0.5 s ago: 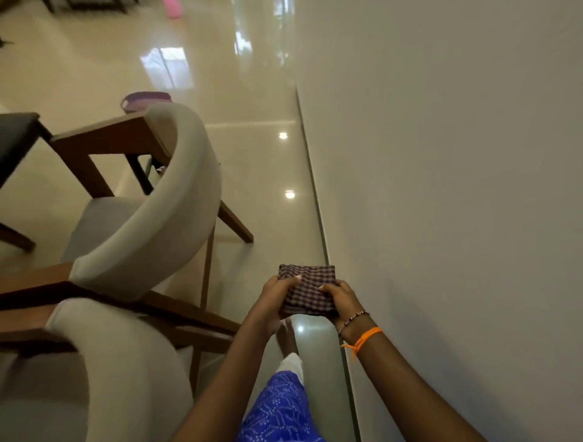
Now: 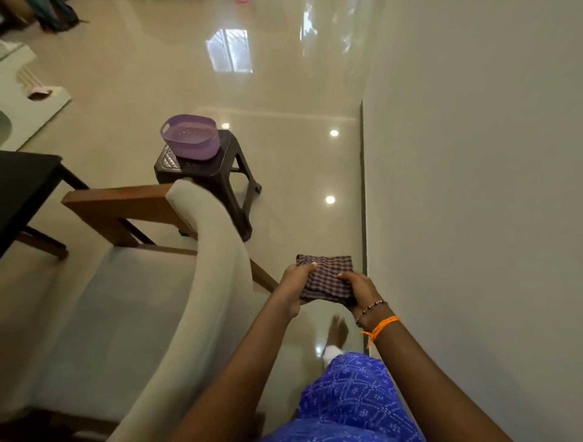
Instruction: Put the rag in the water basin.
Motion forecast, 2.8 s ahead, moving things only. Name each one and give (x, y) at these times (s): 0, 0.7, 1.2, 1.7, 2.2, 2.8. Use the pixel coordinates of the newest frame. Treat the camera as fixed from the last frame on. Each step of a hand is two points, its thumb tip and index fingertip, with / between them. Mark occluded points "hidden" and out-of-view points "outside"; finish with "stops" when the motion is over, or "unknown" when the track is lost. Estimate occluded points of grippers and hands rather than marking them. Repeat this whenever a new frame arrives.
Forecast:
folded checkered rag: (325, 277) (278, 124) (224, 73) (164, 56) (79, 81) (46, 116)
left hand: (315, 265)/(317, 267) (270, 122)/(273, 123) (217, 70)/(220, 70) (157, 54)/(161, 53) (75, 81)/(76, 84) (47, 107)/(46, 120)
right hand: (337, 279)/(332, 274) (281, 118)/(279, 125) (228, 72)/(225, 71) (170, 55)/(167, 53) (83, 77)/(79, 79) (39, 114)/(43, 126)

